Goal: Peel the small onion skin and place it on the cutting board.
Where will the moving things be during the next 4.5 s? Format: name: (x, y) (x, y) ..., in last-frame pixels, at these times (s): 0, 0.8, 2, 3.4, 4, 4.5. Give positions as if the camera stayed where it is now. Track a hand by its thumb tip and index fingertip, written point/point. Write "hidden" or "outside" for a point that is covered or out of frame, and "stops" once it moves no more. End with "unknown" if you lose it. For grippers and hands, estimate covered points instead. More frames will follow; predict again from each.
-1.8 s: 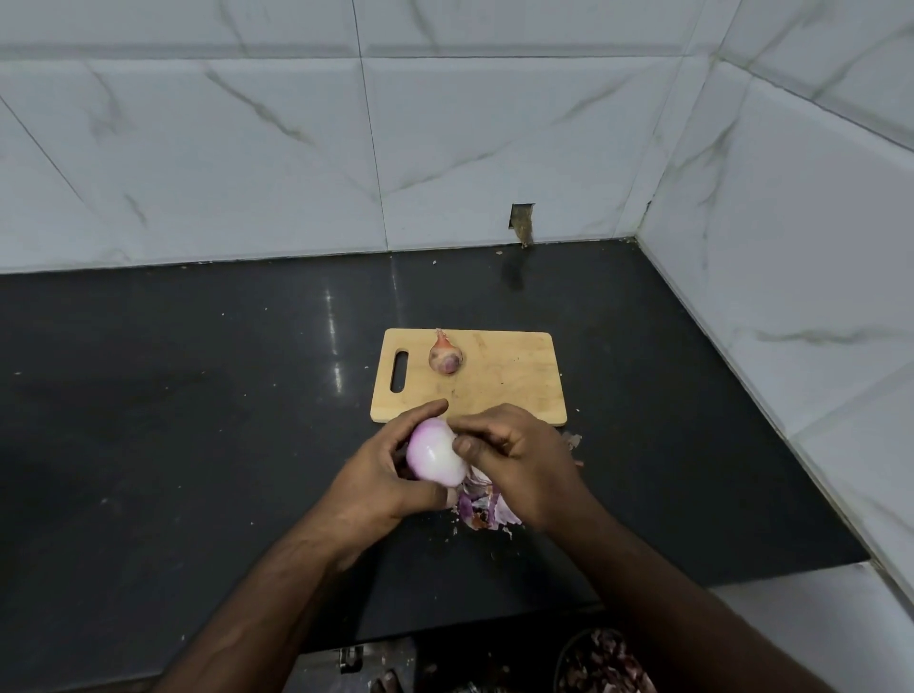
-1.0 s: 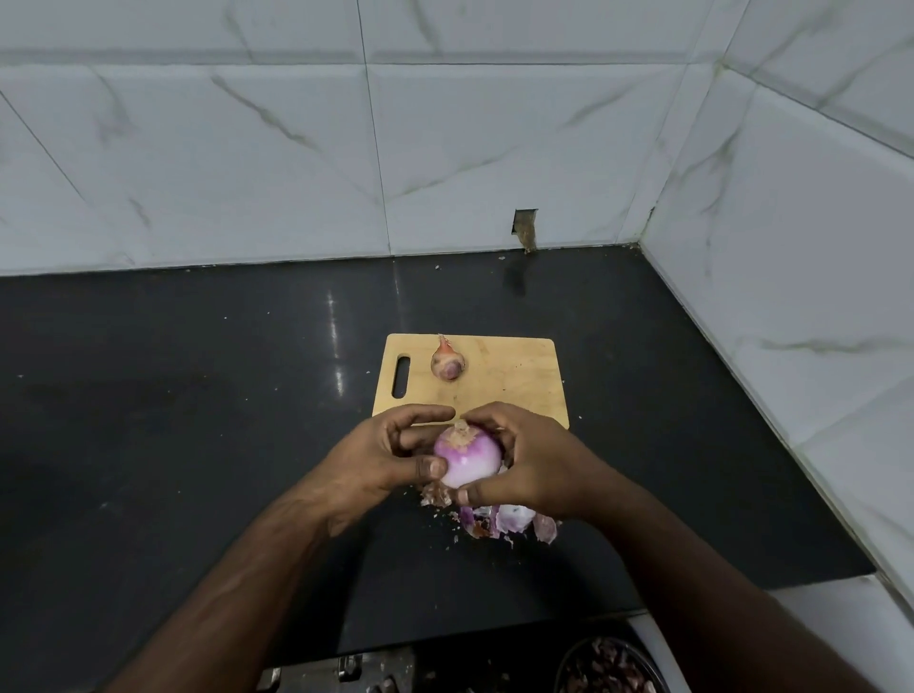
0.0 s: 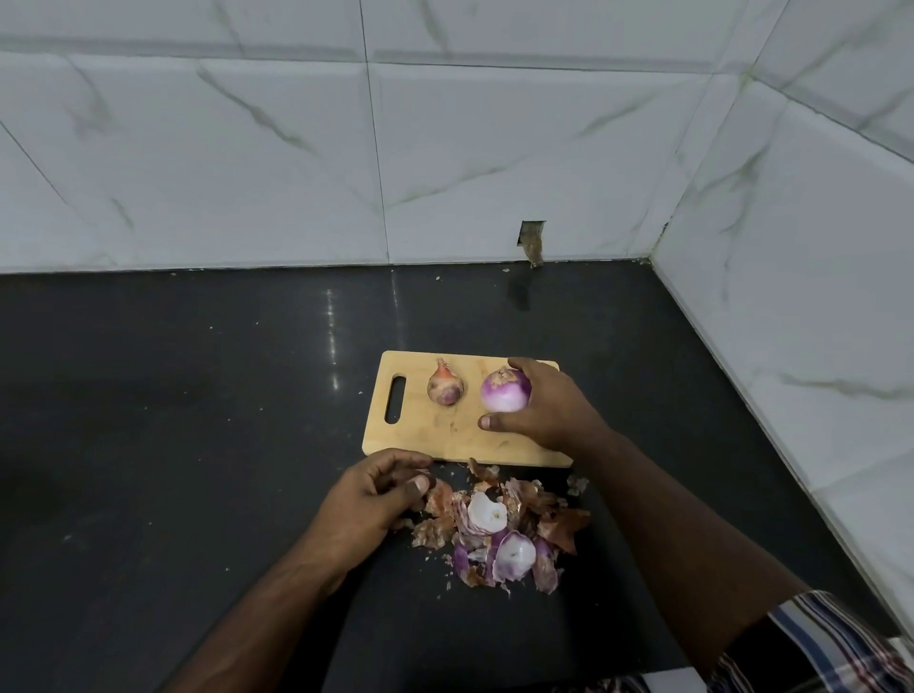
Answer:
small red onion: (446, 386) (444, 379) (476, 470) (445, 517) (457, 518) (450, 507)
left hand: (423, 479)/(433, 463) (415, 487)/(424, 479) (453, 504)/(451, 459) (463, 548)/(461, 491) (466, 531)/(473, 488) (470, 533)/(463, 479)
right hand: (478, 424)/(510, 362) (423, 386)/(457, 350) (459, 505)/(462, 448) (460, 495)/(456, 501) (470, 489)/(458, 486) (478, 483)/(462, 497)

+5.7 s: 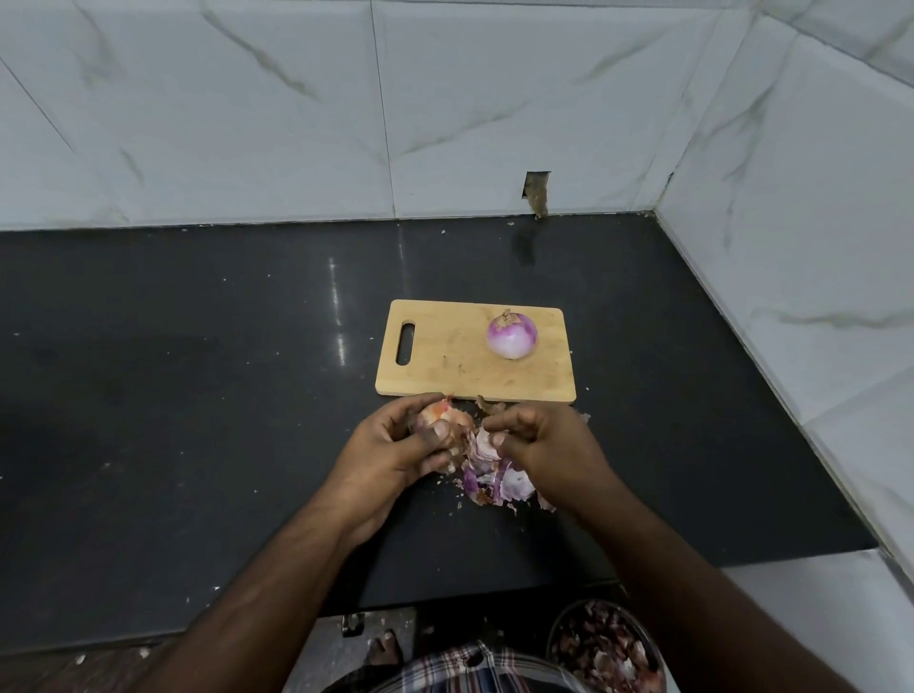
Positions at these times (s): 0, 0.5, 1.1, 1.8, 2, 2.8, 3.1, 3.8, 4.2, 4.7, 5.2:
left hand: (447, 431)/(446, 402) (461, 460)/(449, 411) (444, 450)/(443, 409) (447, 433)/(456, 411) (442, 430)/(455, 407) (465, 443)/(463, 411) (458, 440)/(451, 406) (440, 442)/(451, 403) (438, 436)/(448, 401) (448, 440)/(441, 408) (448, 442)/(451, 404)
right hand: (494, 438)/(483, 426) (465, 424)/(462, 432) (462, 442)/(465, 390) (456, 450)/(454, 409) (460, 438)/(453, 407) (473, 417)/(458, 404) (499, 419)/(478, 406) (477, 428)/(466, 418) (458, 428)/(459, 398) (497, 416)/(485, 418) (464, 421)/(452, 403)

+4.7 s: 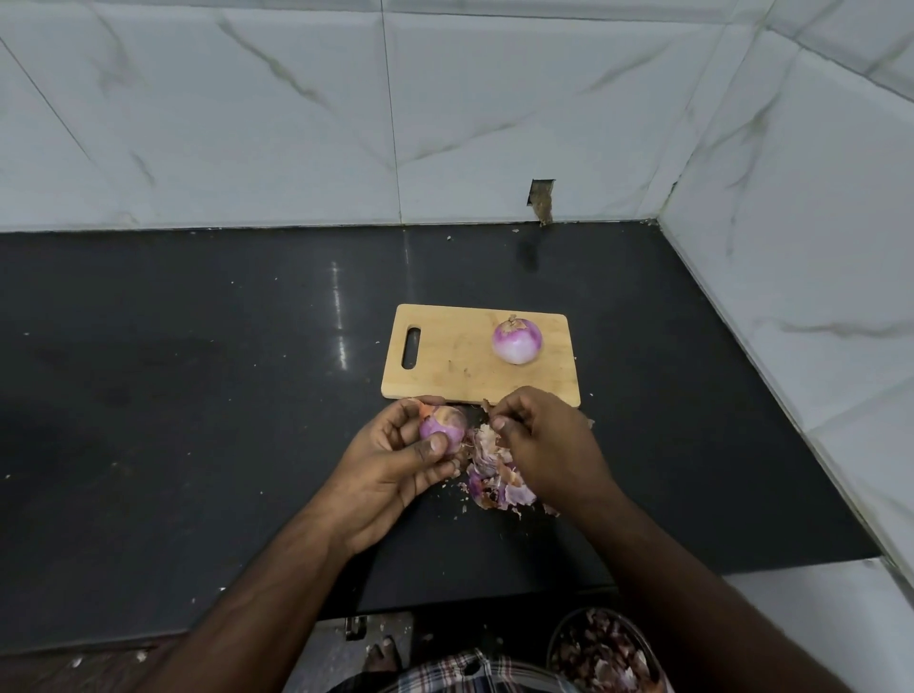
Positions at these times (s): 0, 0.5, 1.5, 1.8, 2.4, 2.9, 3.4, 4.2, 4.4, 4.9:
small red onion: (443, 430) (449, 434) (456, 435) (453, 437) (450, 440) (454, 440) (454, 440) (457, 446) stops
left hand: (456, 443)/(449, 411) (456, 445)/(458, 408) (463, 452)/(461, 404) (466, 453)/(461, 404) (450, 453)/(456, 410) (453, 464)/(455, 413) (469, 475)/(455, 417) stops
right hand: (503, 420)/(491, 422) (470, 425)/(459, 406) (468, 422)/(461, 415) (479, 411)/(465, 413) (499, 416)/(480, 405) (492, 430)/(484, 430) (465, 452)/(462, 420) (474, 442)/(464, 422) (474, 429)/(462, 420) (473, 437)/(463, 432)

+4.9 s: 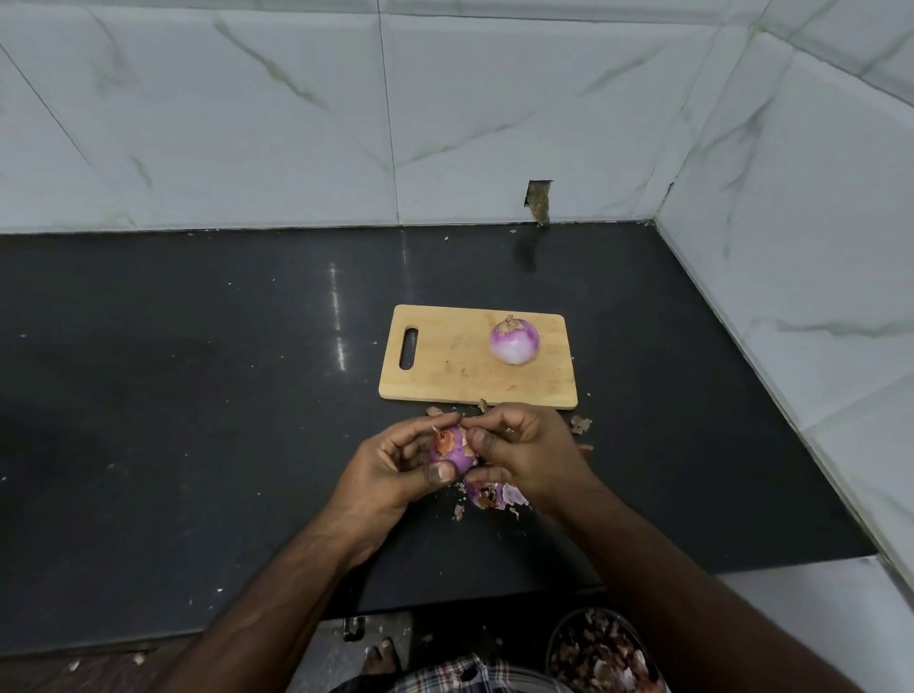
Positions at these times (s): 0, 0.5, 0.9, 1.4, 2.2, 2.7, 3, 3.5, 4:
left hand: (462, 478)/(459, 421) (457, 475)/(455, 421) (451, 467)/(455, 420) (454, 462)/(457, 418) (455, 457)/(456, 416) (436, 422)/(451, 428) (439, 411)/(455, 427) (441, 407)/(453, 428) (441, 401)/(440, 427)
right hand: (470, 437)/(461, 432) (464, 445)/(458, 425) (475, 434)/(468, 425) (459, 448)/(453, 423) (469, 438)/(467, 431) (454, 454)/(453, 402) (452, 444)/(448, 424) (455, 452)/(443, 419) (449, 449)/(438, 418)

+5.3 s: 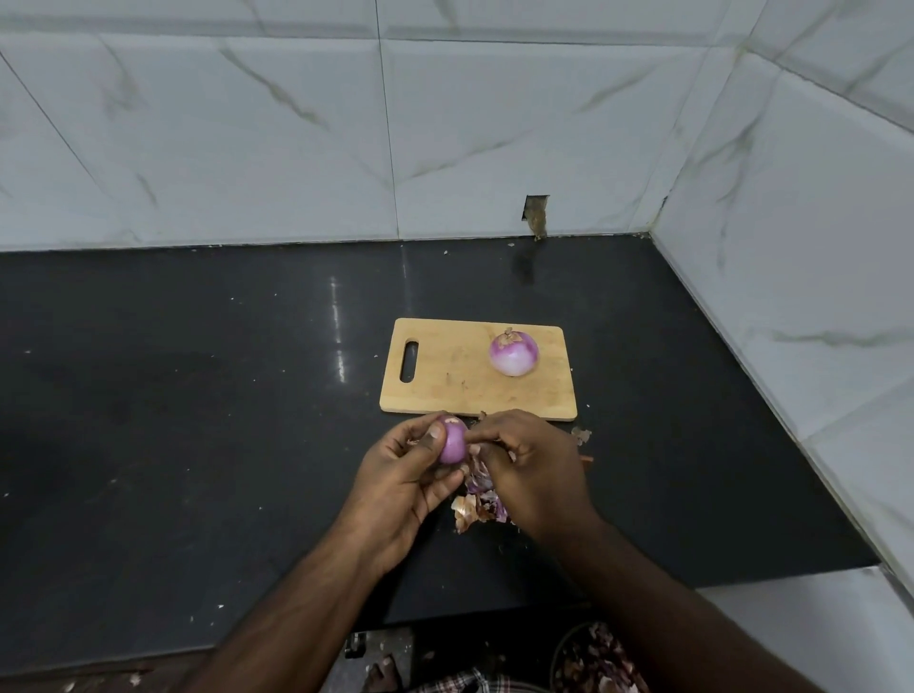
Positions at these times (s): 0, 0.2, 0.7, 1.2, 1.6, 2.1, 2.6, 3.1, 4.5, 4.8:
left hand: (447, 427)/(455, 418) (433, 420)/(442, 412) (447, 437)/(456, 420) (457, 446)/(440, 414) (462, 454)/(455, 423) (450, 448)/(459, 433) (445, 433)/(463, 437) (441, 419)/(468, 429) (466, 446)/(459, 417) (472, 461)/(464, 409)
right hand: (485, 444)/(465, 431) (479, 444)/(461, 429) (463, 448)/(454, 423) (476, 437)/(468, 429) (467, 455)/(466, 440) (496, 470)/(486, 476) (473, 472)/(463, 421) (466, 429)/(453, 408) (470, 422)/(463, 401) (494, 414)/(477, 402)

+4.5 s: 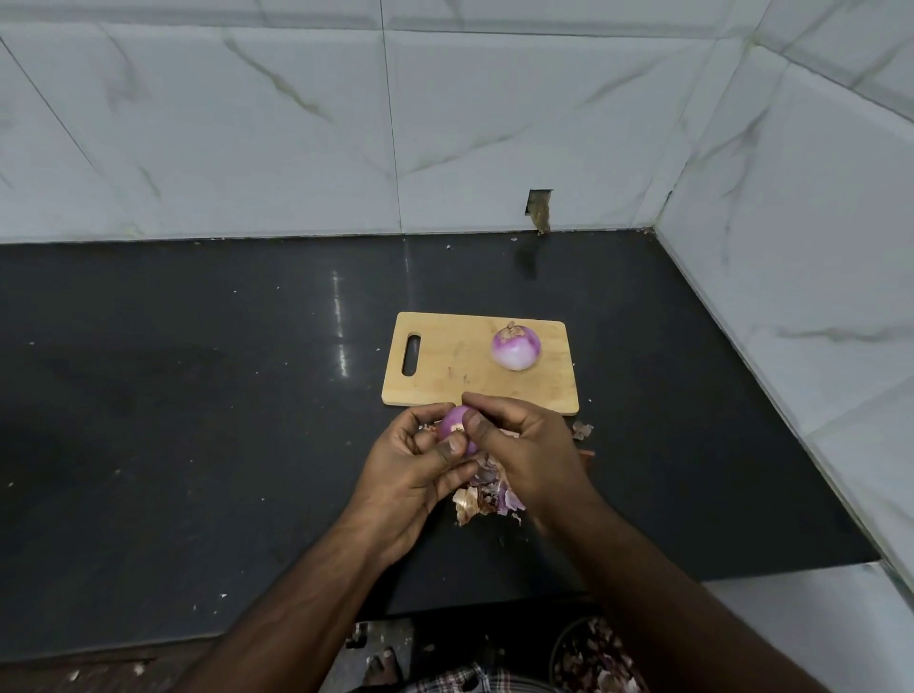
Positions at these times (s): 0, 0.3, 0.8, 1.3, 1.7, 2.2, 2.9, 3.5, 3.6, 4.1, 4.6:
small red onion: (458, 430) (469, 432) (466, 438) (465, 436) (490, 431) (486, 434) (474, 436) (469, 439) (466, 436) (471, 435) (470, 424)
left hand: (468, 438)/(461, 410) (474, 453)/(466, 402) (445, 422)/(454, 417) (436, 417)/(450, 418) (446, 432)/(458, 423) (486, 473)/(478, 407) (477, 469)/(465, 414) (469, 472)/(464, 418) (474, 473)/(462, 417) (462, 475)/(451, 400) (470, 456)/(462, 399)
right hand: (472, 415)/(465, 394) (496, 407)/(479, 395) (466, 446)/(467, 411) (454, 463)/(463, 414) (482, 448)/(480, 393) (486, 435)/(485, 407) (523, 390)/(504, 396) (491, 411)/(478, 410) (476, 424)/(470, 404) (472, 438)/(468, 406) (482, 416)/(476, 402)

